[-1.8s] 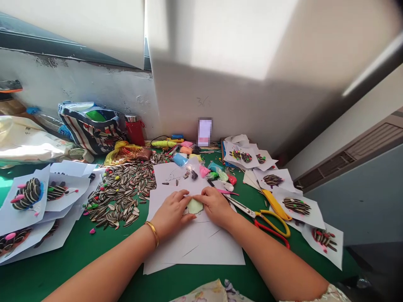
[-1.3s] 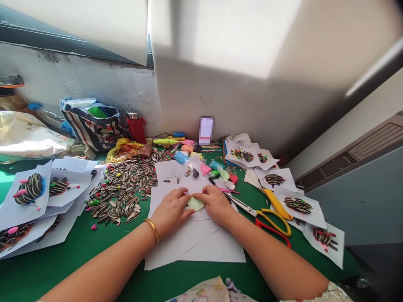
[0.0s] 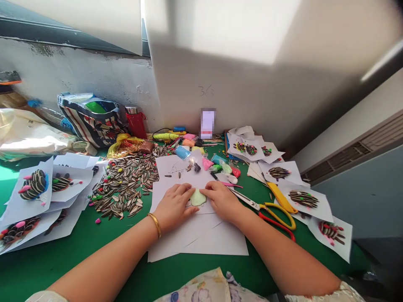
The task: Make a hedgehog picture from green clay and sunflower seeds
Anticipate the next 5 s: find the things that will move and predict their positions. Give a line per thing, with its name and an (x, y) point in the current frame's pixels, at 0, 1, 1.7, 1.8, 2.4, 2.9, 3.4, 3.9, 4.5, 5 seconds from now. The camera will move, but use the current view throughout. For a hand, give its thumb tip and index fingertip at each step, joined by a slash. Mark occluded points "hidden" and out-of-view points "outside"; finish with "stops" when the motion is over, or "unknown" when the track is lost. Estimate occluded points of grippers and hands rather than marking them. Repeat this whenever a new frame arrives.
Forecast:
right hand: (212, 197)/(199, 192) (211, 201)/(206, 195) (203, 201)/(207, 193) (203, 201)/(207, 193) (201, 203)/(206, 192) (196, 203)/(202, 192) (201, 207)/(194, 206) (201, 210)/(191, 206) (201, 208)/(191, 204) (211, 193)/(201, 189)

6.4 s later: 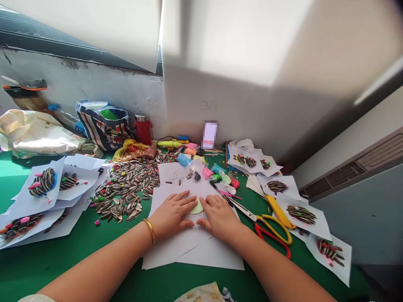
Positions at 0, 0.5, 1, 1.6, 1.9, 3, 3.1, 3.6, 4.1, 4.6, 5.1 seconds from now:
left hand: (195, 226)/(200, 203) (197, 224)/(199, 202) (200, 229)/(202, 207) (199, 229)/(203, 207) (199, 228)/(204, 213) (200, 229)/(203, 217) (200, 231)/(203, 219) (201, 231)/(205, 218) (200, 229)/(204, 219) (196, 222)/(203, 215) (181, 206)/(194, 196)
right hand: (196, 222)/(200, 199) (198, 222)/(200, 199) (201, 222)/(200, 200) (205, 221)/(201, 206) (205, 219)/(201, 209) (206, 213)/(200, 205) (206, 213)/(200, 207) (208, 212)/(200, 207) (208, 212)/(200, 208) (208, 209)/(201, 198) (208, 209)/(201, 197)

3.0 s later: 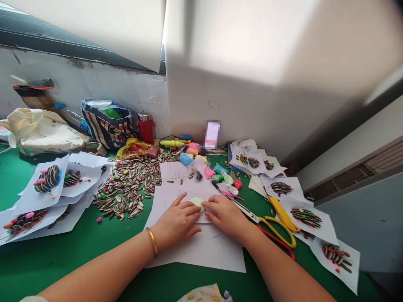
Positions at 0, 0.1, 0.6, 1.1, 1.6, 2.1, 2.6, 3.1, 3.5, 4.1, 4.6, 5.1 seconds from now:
left hand: (201, 229)/(204, 217) (201, 231)/(204, 218) (202, 231)/(206, 218) (201, 229)/(206, 218) (197, 222)/(204, 215) (182, 206)/(196, 195) (188, 206)/(194, 206) (188, 206)/(195, 206) (189, 207)/(193, 210) (185, 206)/(195, 203) (190, 208)/(193, 210) (189, 206)/(194, 206)

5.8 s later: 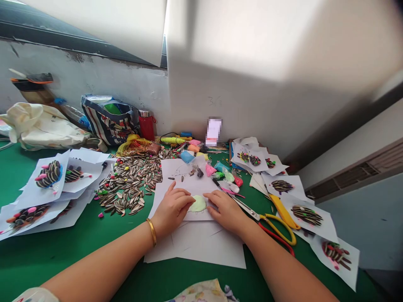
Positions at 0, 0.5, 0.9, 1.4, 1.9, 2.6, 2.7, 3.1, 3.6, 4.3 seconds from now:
left hand: (190, 202)/(194, 204) (193, 206)/(190, 211) (197, 218)/(203, 205) (198, 222)/(202, 203) (200, 227)/(205, 206) (199, 226)/(203, 206) (199, 224)/(203, 205) (190, 205)/(197, 196) (188, 204)/(196, 194) (183, 204)/(195, 195)

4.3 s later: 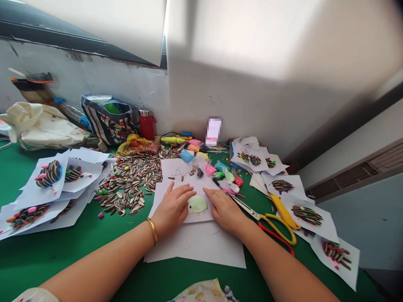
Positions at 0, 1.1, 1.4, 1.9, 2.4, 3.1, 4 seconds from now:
left hand: (183, 204)/(196, 195) (188, 203)/(195, 205) (192, 208)/(196, 198) (194, 214)/(196, 197) (195, 214)/(196, 196) (195, 213)/(195, 196) (195, 211)/(196, 200)
right hand: (215, 205)/(204, 189) (215, 205)/(203, 190) (214, 205)/(203, 192) (200, 209)/(195, 199) (199, 210)/(193, 198) (199, 209)/(191, 198) (203, 207)/(197, 196)

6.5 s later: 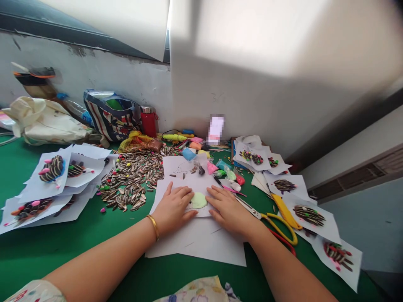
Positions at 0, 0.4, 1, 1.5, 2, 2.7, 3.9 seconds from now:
left hand: (196, 211)/(196, 195) (196, 212)/(196, 196) (195, 213)/(197, 195) (194, 210)/(195, 194) (195, 210)/(195, 190) (192, 205)/(192, 190) (191, 204)/(192, 191)
right hand: (211, 211)/(205, 199) (212, 218)/(203, 204) (208, 222)/(200, 207) (209, 215)/(200, 194) (210, 197)/(205, 188) (198, 180)/(197, 172) (193, 171)/(202, 168)

